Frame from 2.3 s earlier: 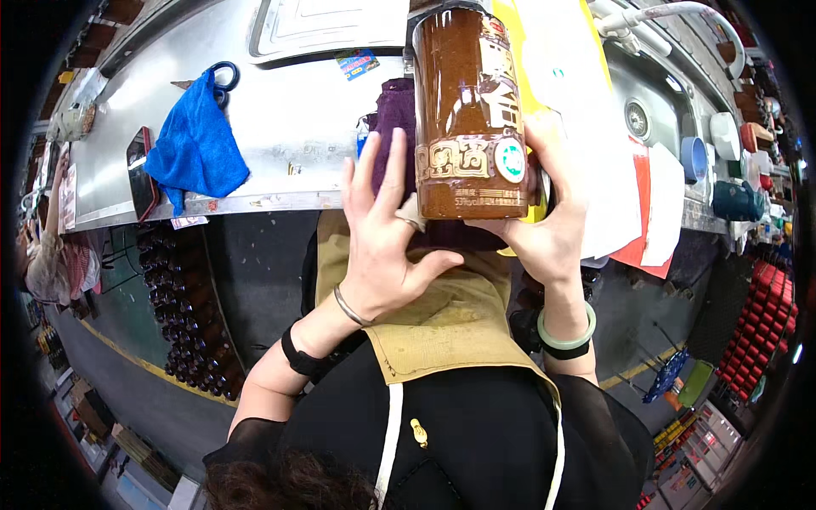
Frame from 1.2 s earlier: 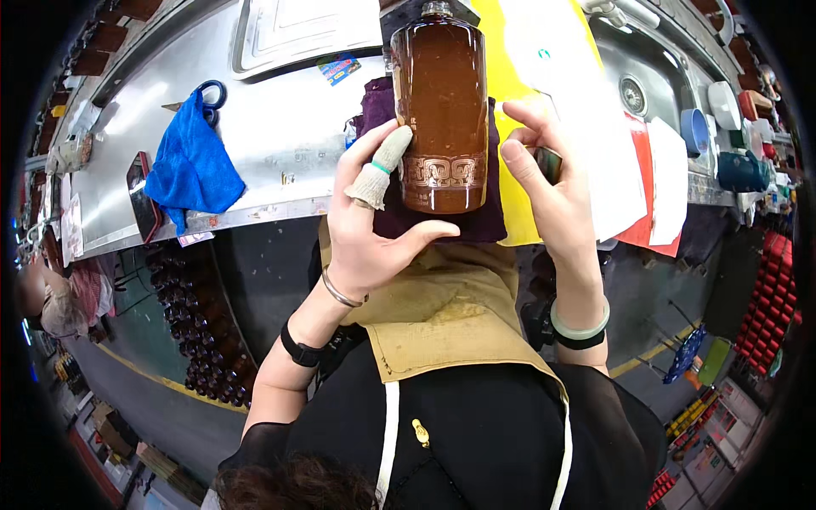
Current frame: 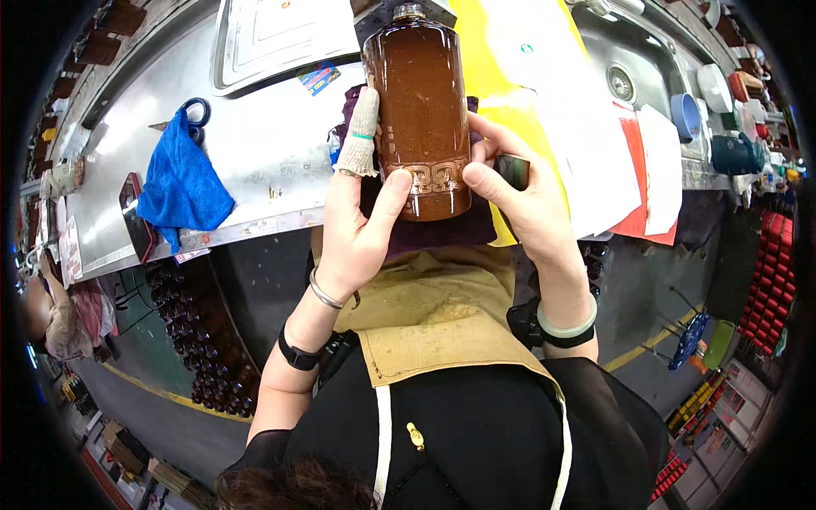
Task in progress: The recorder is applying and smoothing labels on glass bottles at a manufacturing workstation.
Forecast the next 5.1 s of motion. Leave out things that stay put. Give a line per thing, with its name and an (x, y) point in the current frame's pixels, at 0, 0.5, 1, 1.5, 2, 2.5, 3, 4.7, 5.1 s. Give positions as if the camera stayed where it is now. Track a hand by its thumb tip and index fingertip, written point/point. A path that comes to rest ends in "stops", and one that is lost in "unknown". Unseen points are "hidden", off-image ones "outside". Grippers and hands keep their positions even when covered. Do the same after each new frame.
dark green squeegee card: (513, 171) (509, 172) (500, 173) (476, 191) (510, 186) (513, 178) (498, 194) (428, 128) (512, 99)
left hand: (402, 176)/(370, 104) (400, 171)/(371, 106) (402, 176)/(370, 108) (426, 216)/(361, 104) (407, 207)/(388, 127) (402, 203)/(381, 140) (420, 171)/(373, 104) (439, 211)/(368, 131) (435, 168)/(368, 98)
right hand: (460, 172)/(463, 121) (453, 172)/(459, 123) (510, 158)/(513, 120) (477, 172)/(481, 147) (517, 164)/(519, 142) (530, 159)/(527, 137) (507, 172)/(505, 150) (452, 167)/(427, 138) (513, 108)/(509, 74)

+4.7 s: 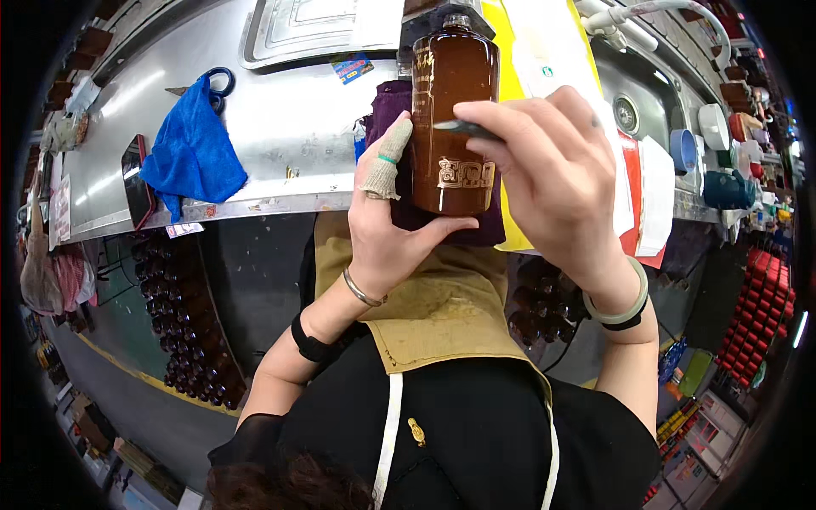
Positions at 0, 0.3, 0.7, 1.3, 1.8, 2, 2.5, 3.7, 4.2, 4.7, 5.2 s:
dark green squeegee card: (469, 129) (547, 115) (552, 128) (549, 138) (449, 213) (465, 119) (450, 171) (426, 156) (466, 185) (564, 165) (540, 168)
left hand: (454, 210)/(402, 124) (462, 167)/(405, 93) (455, 172)/(401, 95) (445, 211)/(457, 154) (439, 195)/(410, 123) (448, 200)/(397, 118) (450, 200)/(399, 121) (426, 205)/(395, 124) (424, 204)/(403, 128) (414, 211)/(415, 181) (458, 211)/(483, 189)
right hand: (484, 167)/(469, 136) (546, 123)/(550, 94) (544, 134)/(555, 105) (551, 150)/(552, 128) (471, 251)/(446, 217) (479, 146)/(475, 117) (475, 207)/(457, 195) (455, 126)/(453, 108) (475, 235)/(463, 216) (572, 154)/(592, 125) (550, 156)/(561, 135)

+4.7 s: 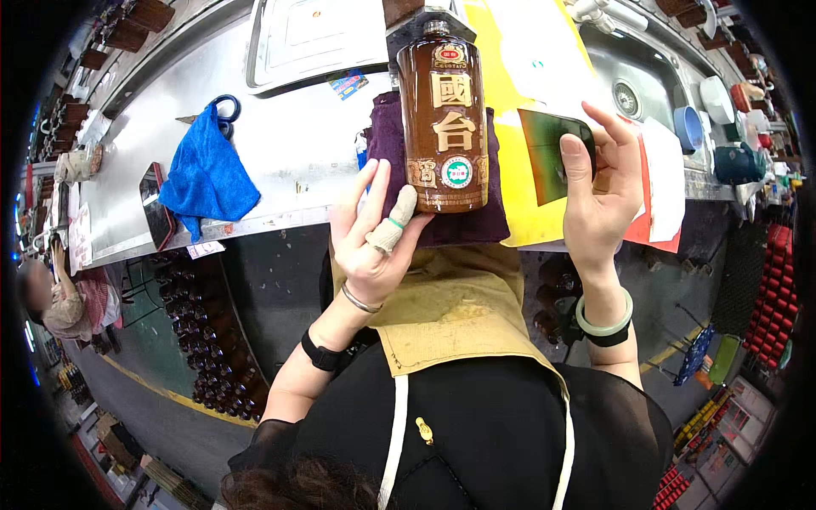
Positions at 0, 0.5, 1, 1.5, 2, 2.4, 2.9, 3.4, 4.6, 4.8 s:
dark green squeegee card: (555, 153) (535, 159) (533, 149) (499, 146) (436, 256) (465, 156) (437, 138) (424, 221) (468, 163) (429, 264)
left hand: (419, 215)/(415, 186) (461, 211)/(480, 186) (418, 190)/(403, 134) (426, 203)/(402, 145) (430, 196)/(404, 138) (447, 198)/(386, 127) (443, 205)/(390, 129) (428, 208)/(394, 131) (442, 202)/(392, 131) (427, 202)/(394, 134)
right hand: (561, 141)/(578, 109) (543, 146)/(551, 124) (537, 136)/(545, 116) (516, 165)/(510, 142) (486, 247)/(451, 234) (491, 207)/(459, 188) (479, 161)/(457, 156) (453, 177)/(429, 165) (495, 180)/(476, 173) (469, 244)/(443, 244)

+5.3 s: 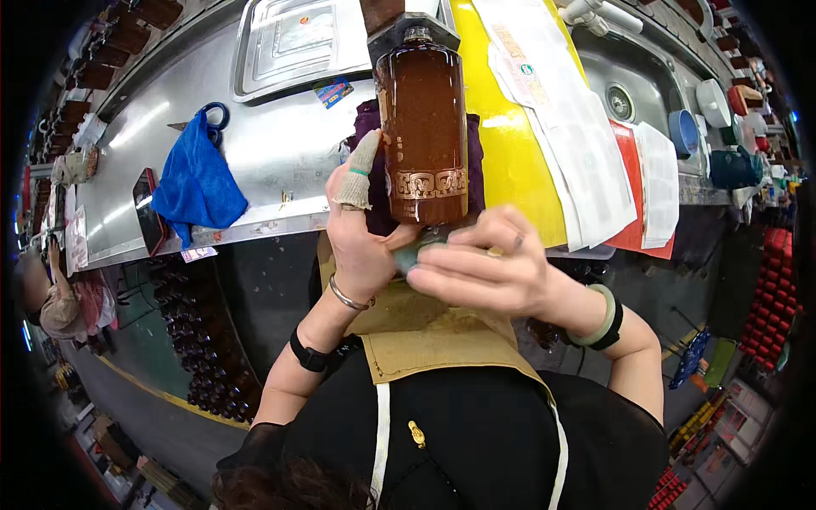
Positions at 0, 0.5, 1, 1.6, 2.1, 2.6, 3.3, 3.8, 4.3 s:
dark green squeegee card: (418, 251) (505, 183) (517, 186) (451, 222) (457, 203) (474, 193) (417, 258) (437, 228) (424, 153)
left hand: (414, 207)/(375, 139) (404, 212)/(372, 146) (398, 211)/(428, 184) (410, 206)/(376, 142) (413, 201)/(379, 138) (408, 209)/(377, 148) (408, 209)/(374, 145) (415, 211)/(383, 150) (422, 213)/(369, 141)
right hand: (453, 277)/(426, 260) (505, 173)/(510, 158) (524, 172)/(529, 156) (474, 233)/(454, 222) (472, 233)/(453, 218) (478, 232)/(459, 216) (460, 246)/(434, 236) (458, 255)/(430, 242) (428, 162)/(418, 123)

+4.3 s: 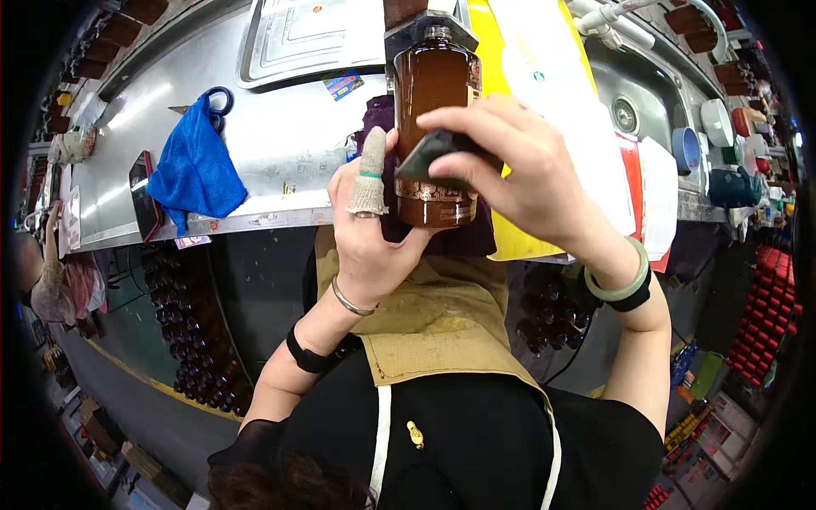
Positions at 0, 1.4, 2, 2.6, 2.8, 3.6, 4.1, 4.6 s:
dark green squeegee card: (440, 156) (561, 85) (414, 265) (543, 197) (548, 195) (458, 196) (470, 187) (429, 239)
left hand: (427, 214)/(382, 137) (459, 157)/(459, 68) (408, 228)/(389, 161) (398, 222)/(436, 207) (424, 219)/(470, 207) (408, 218)/(413, 183) (408, 218)/(410, 182) (420, 221)/(400, 166)
right hand: (442, 164)/(437, 125) (564, 76)/(569, 52) (446, 268)/(427, 254) (548, 191)/(561, 173) (562, 189)/(566, 164) (482, 224)/(462, 215) (492, 209)/(472, 200) (472, 255)/(446, 235)

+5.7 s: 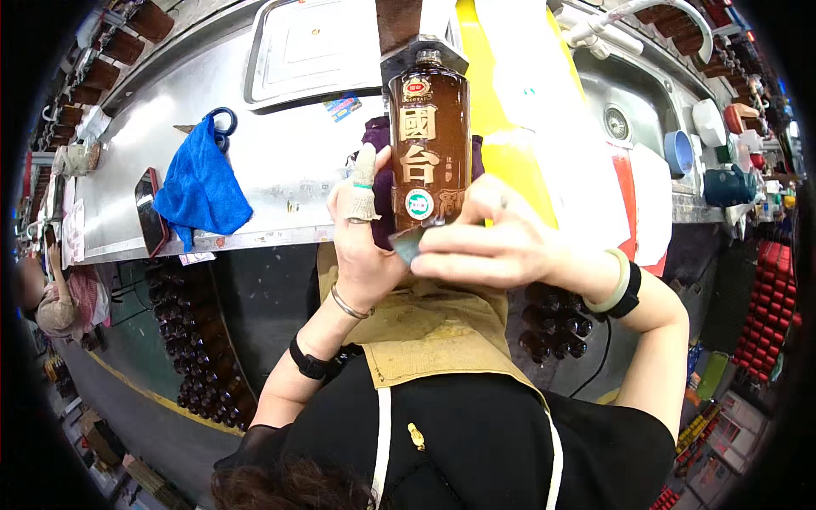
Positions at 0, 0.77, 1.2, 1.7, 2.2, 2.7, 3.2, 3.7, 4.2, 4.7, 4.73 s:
brown glass bottle with gold lettering: (430, 147) (429, 149) (423, 149) (425, 149) (430, 148) (429, 147) (432, 149) (446, 208) (620, 352) (511, 353) (508, 353)
dark green squeegee card: (412, 242) (524, 153) (461, 190) (439, 264) (417, 258) (412, 227) (477, 268) (631, 177) (658, 376) hidden hidden
left hand: (426, 227)/(376, 150) (417, 229)/(432, 196) (403, 224)/(381, 162) (424, 227)/(391, 160) (428, 233)/(386, 168) (409, 233)/(389, 170) (337, 143)/(357, 105) (461, 177)/(459, 148) (553, 386)/(644, 249) (402, 181)/(411, 130) (390, 182)/(399, 133)
right hand: (447, 228)/(433, 228) (516, 172)/(527, 151) (471, 230)/(456, 218) (468, 263)/(459, 249) (444, 239)/(425, 221) (441, 209)/(426, 195) (487, 269)/(486, 249) (574, 142)/(598, 160) (645, 353)/(650, 347) (518, 360)/(517, 361) (514, 359)/(513, 361)

